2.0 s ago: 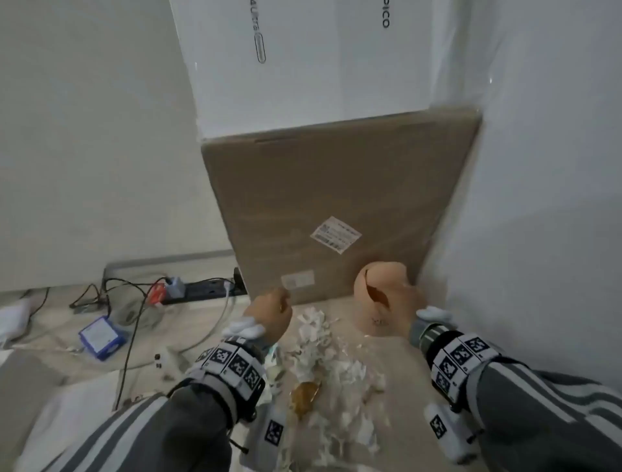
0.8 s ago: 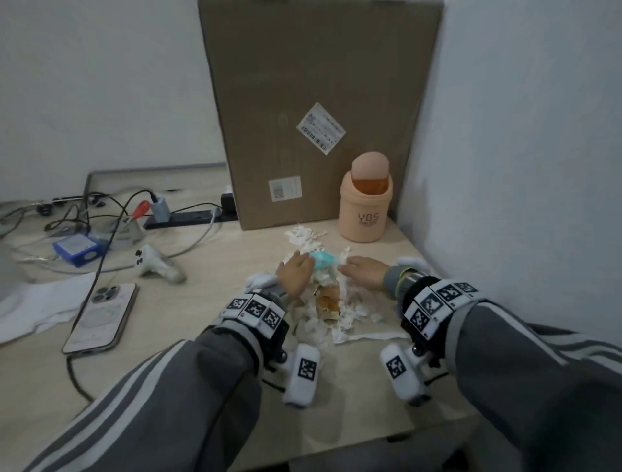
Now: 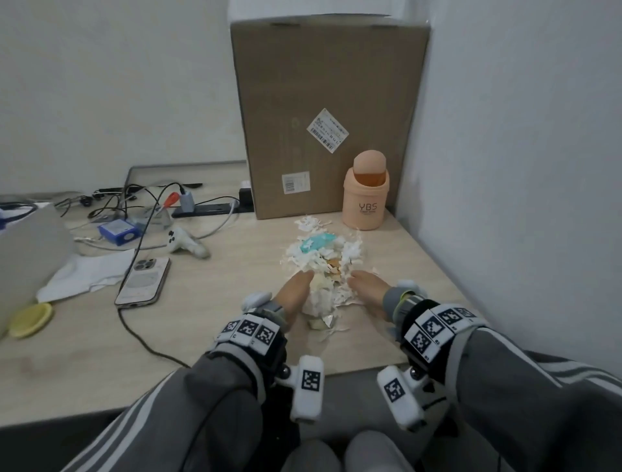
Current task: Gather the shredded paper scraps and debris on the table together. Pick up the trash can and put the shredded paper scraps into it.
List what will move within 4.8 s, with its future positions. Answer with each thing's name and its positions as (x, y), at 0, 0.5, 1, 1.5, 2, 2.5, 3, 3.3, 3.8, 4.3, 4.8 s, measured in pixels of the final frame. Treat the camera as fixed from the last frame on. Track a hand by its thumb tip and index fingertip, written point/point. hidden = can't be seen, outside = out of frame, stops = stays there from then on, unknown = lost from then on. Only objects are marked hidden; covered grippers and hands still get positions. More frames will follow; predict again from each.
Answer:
peach swing-lid mini trash can: (365, 195) (365, 195) (365, 195) (365, 195) (365, 195) (365, 195) (364, 196) (358, 177) (304, 218) (261, 224) (272, 217)
pile of shredded white paper scraps: (326, 271) (325, 276) (328, 283) stops
left hand: (312, 270)/(303, 273) (303, 227)/(305, 235) (316, 214)/(308, 217) (324, 228)/(322, 236) (304, 240)/(303, 247) (306, 229)/(314, 229) (299, 226)/(309, 223) (304, 219)/(294, 204) (326, 246)/(264, 196) (288, 244)/(222, 210) (294, 239)/(236, 207)
right hand: (349, 279)/(350, 276) (357, 238)/(361, 237) (341, 258)/(339, 240) (340, 259)/(336, 239) (354, 258)/(360, 250) (377, 201)/(376, 204) (373, 193)/(372, 188) (365, 180)/(364, 174) (323, 214)/(319, 204) (337, 224)/(334, 222) (327, 249)/(323, 239)

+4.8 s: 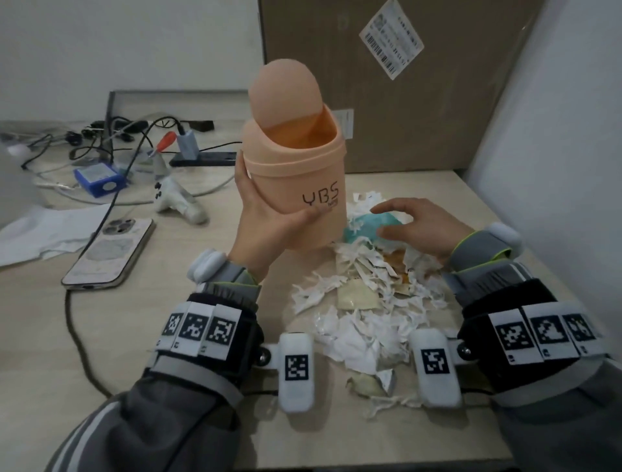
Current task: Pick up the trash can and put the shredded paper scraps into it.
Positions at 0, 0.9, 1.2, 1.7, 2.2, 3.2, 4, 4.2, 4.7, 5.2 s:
peach swing-lid mini trash can: (295, 170) (285, 175) (285, 175) (290, 176) (290, 175) (279, 180) (293, 187) (300, 189) (304, 186) (314, 187)
teal wrapper: (369, 228) (411, 198) (416, 216) (388, 261) (377, 271) (456, 185) (412, 114) (386, 125) (364, 146) (364, 124)
pale yellow snack wrapper: (358, 295) (358, 295) (358, 295) (354, 294) (353, 289) (405, 170) (354, 113) (332, 141) hidden hidden
left hand: (329, 208)/(241, 151) (318, 205)/(233, 160) (317, 206)/(235, 160) (324, 207)/(239, 157) (325, 209)/(239, 159) (317, 204)/(229, 156) (324, 215)/(237, 155) (328, 220)/(242, 157) (335, 221)/(248, 155) (340, 226)/(258, 155)
right hand: (376, 227)/(371, 210) (418, 205)/(427, 201) (435, 216)/(407, 197) (361, 295)/(354, 274) (363, 307)/(347, 269) (430, 167)/(431, 168) (379, 104)/(381, 97) (350, 131)/(353, 126) (333, 137)/(330, 152) (354, 128)/(352, 108)

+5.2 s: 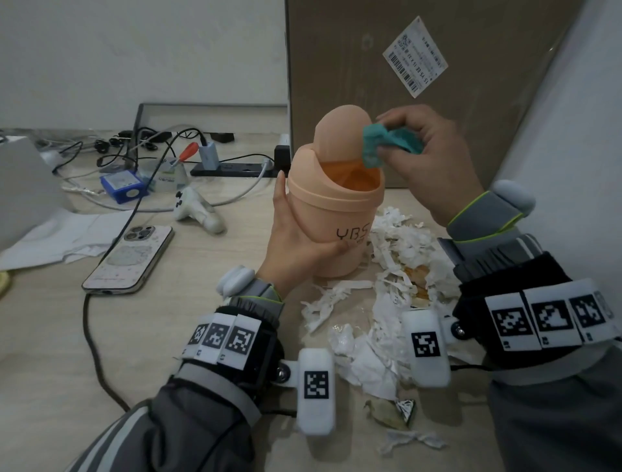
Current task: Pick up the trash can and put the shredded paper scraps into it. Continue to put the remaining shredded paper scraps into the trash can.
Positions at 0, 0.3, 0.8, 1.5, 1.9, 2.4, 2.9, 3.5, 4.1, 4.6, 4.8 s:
peach swing-lid mini trash can: (335, 202) (339, 200) (335, 201) (263, 192) (260, 202) stops
pile of shredded white paper scraps: (394, 297) (394, 297) (394, 297) (394, 297) (394, 297) (394, 297) (415, 268) (419, 279) (419, 279) (417, 266) (409, 271)
teal wrapper: (389, 142) (371, 158) hidden hidden hidden hidden hidden hidden hidden hidden hidden
small foil wrapper scrap: (391, 412) (391, 412) (391, 412) (391, 412) (391, 412) (391, 412) (391, 412) (391, 412) (391, 412) (421, 330) (435, 336)
left hand: (360, 243)/(279, 169) (363, 242)/(283, 169) (355, 242)/(278, 173) (297, 221)/(211, 178) (276, 238)/(204, 200) (352, 302)/(362, 306) (426, 344)/(433, 351) (443, 414)/(461, 446) (332, 252)/(341, 247) (402, 267)/(382, 264) (383, 227)/(370, 237)
right hand: (378, 145)/(377, 126) (354, 159)/(358, 140) (365, 164)/(361, 165) (456, 124)/(443, 158) (479, 218)/(471, 246) (473, 291)/(467, 315) (430, 329)/(426, 343) (472, 377)/(464, 398) (539, 281)/(530, 267) (446, 287)/(442, 286) (484, 251)/(485, 247)

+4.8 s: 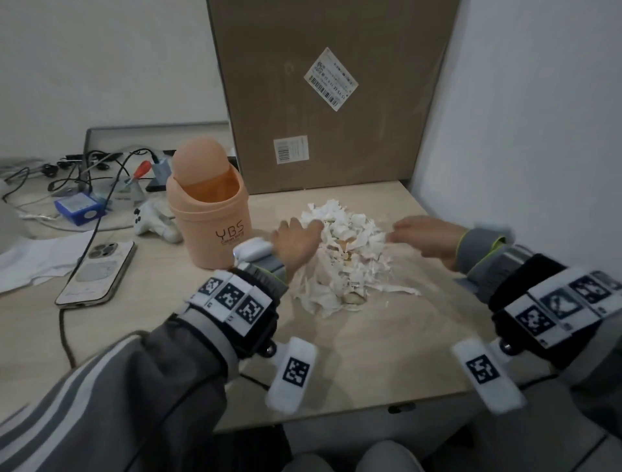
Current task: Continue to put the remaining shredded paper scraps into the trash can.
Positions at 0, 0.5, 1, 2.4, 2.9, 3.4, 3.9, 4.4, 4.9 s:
peach swing-lid mini trash can: (210, 211) (210, 211) (210, 211) (219, 209) (236, 204) (248, 204) (257, 205) (261, 205) (269, 205)
pile of shredded white paper scraps: (338, 255) (345, 260) (331, 265) stops
clear plastic wrapper: hidden hidden hidden (382, 286) (376, 262) (375, 231) (368, 230) (344, 162) (273, 188)
left hand: (314, 223)/(308, 232) (333, 202)/(322, 220) (304, 190)/(318, 185) (245, 223)/(162, 194) (265, 219)/(185, 188) (275, 219)/(198, 186) (282, 223)/(208, 186) (285, 227)/(213, 184) (288, 229)/(221, 182)
right hand: (388, 233)/(394, 230) (356, 220)/(359, 212) (392, 192)/(383, 191) (353, 287)/(343, 252) (362, 243)/(363, 241) (388, 219)/(374, 215) (371, 231)/(363, 221) (348, 168)/(348, 157) (279, 187)/(284, 179)

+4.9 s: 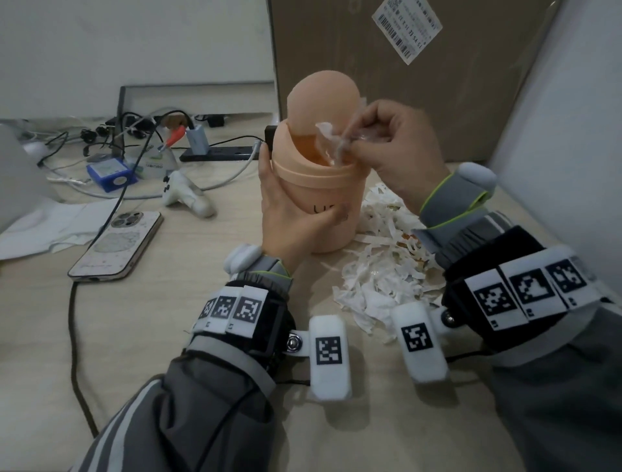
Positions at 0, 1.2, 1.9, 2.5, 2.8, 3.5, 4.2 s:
orange and yellow snack wrapper: (421, 243) (421, 243) (421, 243) (421, 243) (424, 239) (427, 197) (428, 212)
right hand: (340, 146)/(348, 133) (357, 137)/(354, 130) (442, 119)/(421, 145) (415, 252)/(407, 227) (408, 263)/(402, 228) (433, 192)/(428, 193) (433, 201)/(415, 204)

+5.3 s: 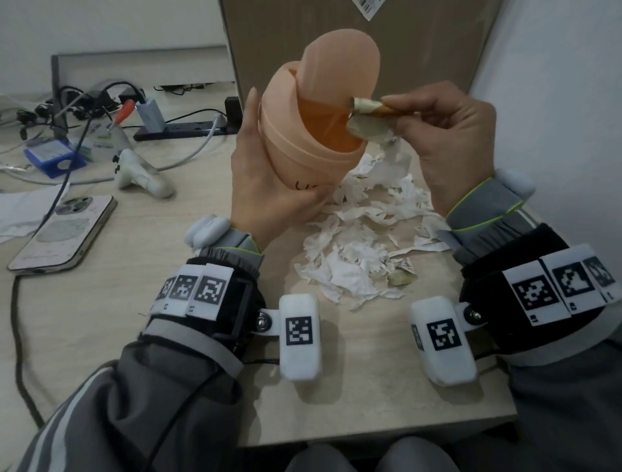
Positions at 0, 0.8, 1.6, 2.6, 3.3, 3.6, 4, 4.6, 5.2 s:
peach swing-lid mini trash can: (313, 126) (320, 126) (268, 130) (247, 131) (244, 133) (250, 133) (263, 137) (270, 138) (276, 139)
pile of shredded white paper scraps: (364, 232) (364, 232) (352, 226) (340, 214) (368, 173) (354, 194) (357, 189) (362, 187) (368, 189)
small foil wrapper scrap: (399, 274) (399, 274) (399, 274) (375, 234) hidden hidden hidden (399, 224) (399, 224)
left hand: (332, 180)/(246, 96) (338, 180)/(255, 99) (301, 161)/(203, 110) (285, 156)/(183, 117) (283, 155)/(184, 119) (285, 157)/(188, 117) (297, 161)/(202, 116) (305, 164)/(210, 117) (307, 167)/(216, 115)
right hand: (386, 119)/(389, 96) (370, 127)/(385, 95) (361, 217)/(362, 228) (355, 193)/(345, 197) (343, 208)/(329, 201) (357, 183)/(362, 175) (361, 222)/(350, 217) (375, 161)/(379, 163) (399, 160)/(387, 157)

